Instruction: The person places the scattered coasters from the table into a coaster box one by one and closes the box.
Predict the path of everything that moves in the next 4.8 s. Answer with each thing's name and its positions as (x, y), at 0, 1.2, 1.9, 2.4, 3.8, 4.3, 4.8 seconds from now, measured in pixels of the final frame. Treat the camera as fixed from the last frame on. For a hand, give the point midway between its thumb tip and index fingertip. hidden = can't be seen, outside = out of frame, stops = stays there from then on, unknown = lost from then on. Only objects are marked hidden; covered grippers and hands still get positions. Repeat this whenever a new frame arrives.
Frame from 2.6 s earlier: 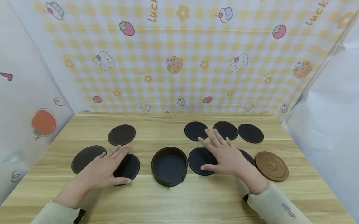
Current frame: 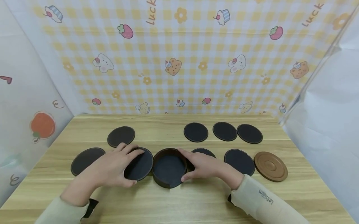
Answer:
round black coaster: (137, 164) (167, 162) (170, 164) (169, 168) stops
left hand: (137, 167) (167, 165) (171, 167) (162, 166) (95, 164) stops

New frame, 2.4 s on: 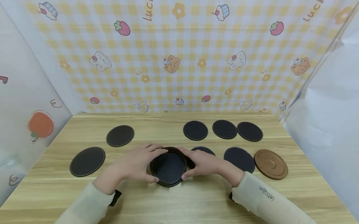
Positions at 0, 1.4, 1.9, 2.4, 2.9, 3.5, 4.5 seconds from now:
round black coaster: (87, 162) (87, 162) (89, 161) (89, 163) (92, 165) (102, 165) (131, 162)
left hand: (161, 165) (94, 164) (92, 163) (92, 164) (96, 167) (106, 168) (133, 165)

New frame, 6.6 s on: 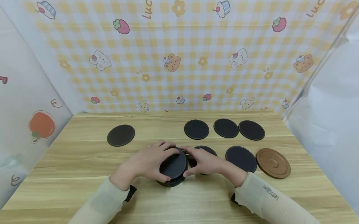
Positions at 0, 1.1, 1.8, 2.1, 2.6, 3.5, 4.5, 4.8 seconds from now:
round black coaster: (121, 135) (121, 135) (121, 135) (121, 135) (121, 136) (121, 144) (132, 148) (133, 149)
left hand: (174, 166) (135, 153) (120, 139) (119, 137) (121, 136) (119, 145) (129, 150) (130, 151)

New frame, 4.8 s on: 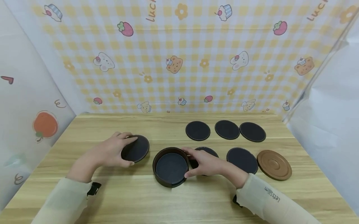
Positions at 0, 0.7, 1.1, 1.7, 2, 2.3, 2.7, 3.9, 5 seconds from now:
round black coaster: (135, 149) (145, 153) (155, 157) (167, 160) (173, 162) (173, 163) (169, 167) stops
left hand: (133, 151) (143, 155) (153, 159) (166, 163) (172, 165) (172, 167) (168, 164) (164, 165) (162, 165)

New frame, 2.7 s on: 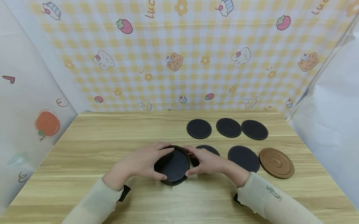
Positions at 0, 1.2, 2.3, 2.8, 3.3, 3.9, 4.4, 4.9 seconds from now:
round black coaster: (206, 159) (206, 159) (206, 159) (204, 160) (204, 160) (203, 157) (197, 154) (184, 160)
right hand: (180, 160) (178, 162) (197, 160) (202, 163) (202, 165) (201, 160) (194, 158) (181, 164)

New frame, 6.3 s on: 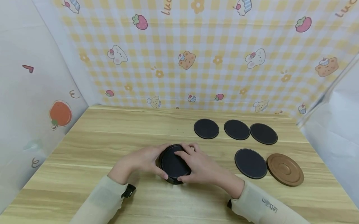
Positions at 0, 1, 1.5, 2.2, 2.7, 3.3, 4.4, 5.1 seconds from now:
right hand: (173, 166) (195, 147) (198, 139) (199, 131) (199, 130) (201, 131) (203, 134) (200, 138)

